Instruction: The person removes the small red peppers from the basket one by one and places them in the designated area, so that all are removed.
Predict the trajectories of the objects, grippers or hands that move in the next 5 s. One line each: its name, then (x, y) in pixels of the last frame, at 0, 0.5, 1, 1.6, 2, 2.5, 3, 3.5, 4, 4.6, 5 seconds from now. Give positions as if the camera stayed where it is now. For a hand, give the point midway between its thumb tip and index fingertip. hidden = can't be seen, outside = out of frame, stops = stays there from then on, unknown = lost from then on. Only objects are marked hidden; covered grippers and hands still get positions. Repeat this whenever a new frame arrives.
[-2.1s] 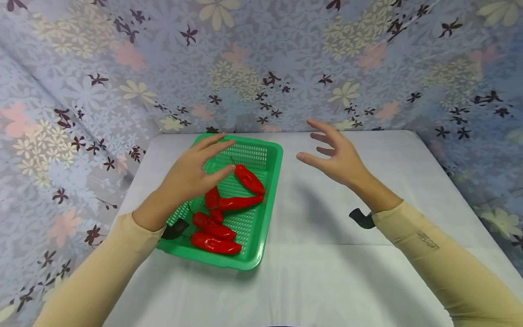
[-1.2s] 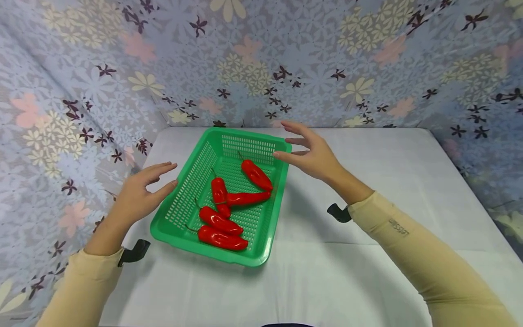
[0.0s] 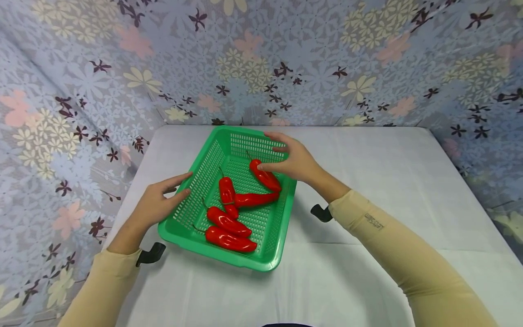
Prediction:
red pepper: (266, 177) (266, 177) (266, 177) (252, 174) (245, 176) (249, 163) (316, 152) (346, 159) (341, 172) (336, 174) (336, 174)
right hand: (268, 149) (260, 157) (260, 162) (261, 167) (256, 166) (257, 154) (316, 141) (346, 152) (346, 161) (355, 141) (352, 140)

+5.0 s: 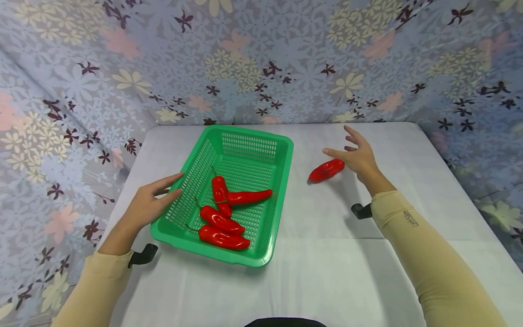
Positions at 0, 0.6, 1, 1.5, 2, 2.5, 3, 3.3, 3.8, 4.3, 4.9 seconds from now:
red pepper: (249, 197) (249, 197) (249, 197) (249, 197) (249, 197) (249, 197) (249, 197) (249, 197) (246, 196) (244, 197) (239, 179)
right hand: (341, 137) (334, 136) (325, 126) (301, 125) (271, 134) (248, 155) (240, 177) (238, 184) (238, 192) (238, 190) (235, 172)

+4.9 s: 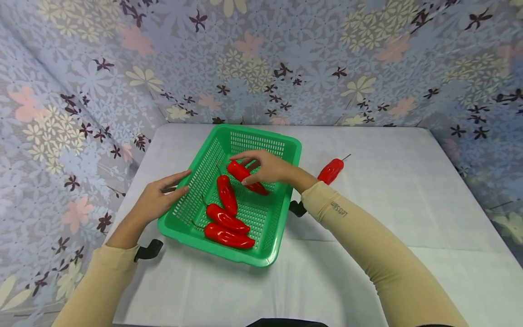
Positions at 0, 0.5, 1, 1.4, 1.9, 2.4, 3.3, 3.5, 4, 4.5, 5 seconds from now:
red pepper: (247, 178) (254, 161) (276, 150) (297, 147) (330, 152) (352, 163) (352, 178) stops
right hand: (243, 171) (255, 149) (278, 136) (302, 130) (336, 134) (358, 148) (359, 165) (359, 166) (362, 162) (366, 143) (350, 133)

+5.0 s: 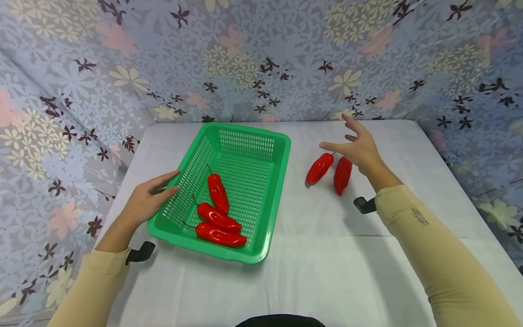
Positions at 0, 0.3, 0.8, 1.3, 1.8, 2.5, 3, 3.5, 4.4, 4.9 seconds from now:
red pepper: (217, 193) (217, 193) (217, 193) (217, 193) (217, 193) (217, 193) (217, 193) (217, 193) (212, 186) (217, 171)
right hand: (337, 128) (321, 125) (293, 126) (271, 132) (248, 146) (229, 164) (222, 174) (220, 186) (217, 193) (226, 167)

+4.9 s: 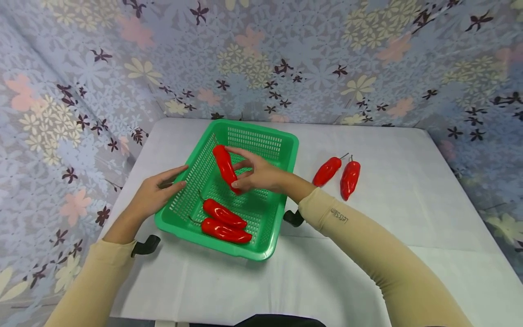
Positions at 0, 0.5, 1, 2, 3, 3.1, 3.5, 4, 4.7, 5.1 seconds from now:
red pepper: (226, 169) (252, 155) (294, 148) (384, 170) (373, 179) (374, 178) (371, 174) stops
green plastic basket: (232, 187) (232, 187) (232, 187) (233, 187) (250, 173) stops
left hand: (195, 173) (194, 173) (195, 174) (196, 173) (211, 161) stops
right hand: (236, 166) (261, 152) (300, 147) (384, 165) (373, 178) (375, 174) (379, 150) (363, 131) (281, 139) (252, 153)

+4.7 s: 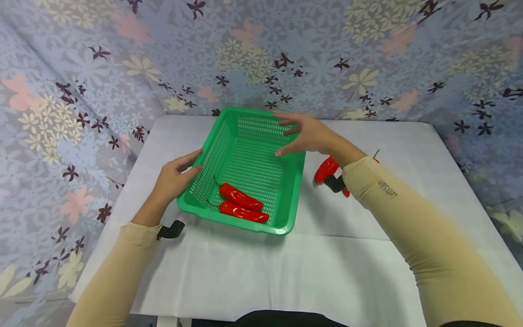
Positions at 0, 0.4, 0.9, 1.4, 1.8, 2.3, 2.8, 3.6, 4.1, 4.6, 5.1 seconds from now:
red pepper: (240, 197) (240, 197) (240, 197) (240, 197) (238, 197) (238, 190) (238, 160) (311, 137) (380, 151) (396, 165) (386, 182)
right hand: (280, 135) (251, 151) (236, 169) (234, 187) (235, 192) (236, 184) (241, 151) (318, 125) (386, 137) (404, 153) (393, 173)

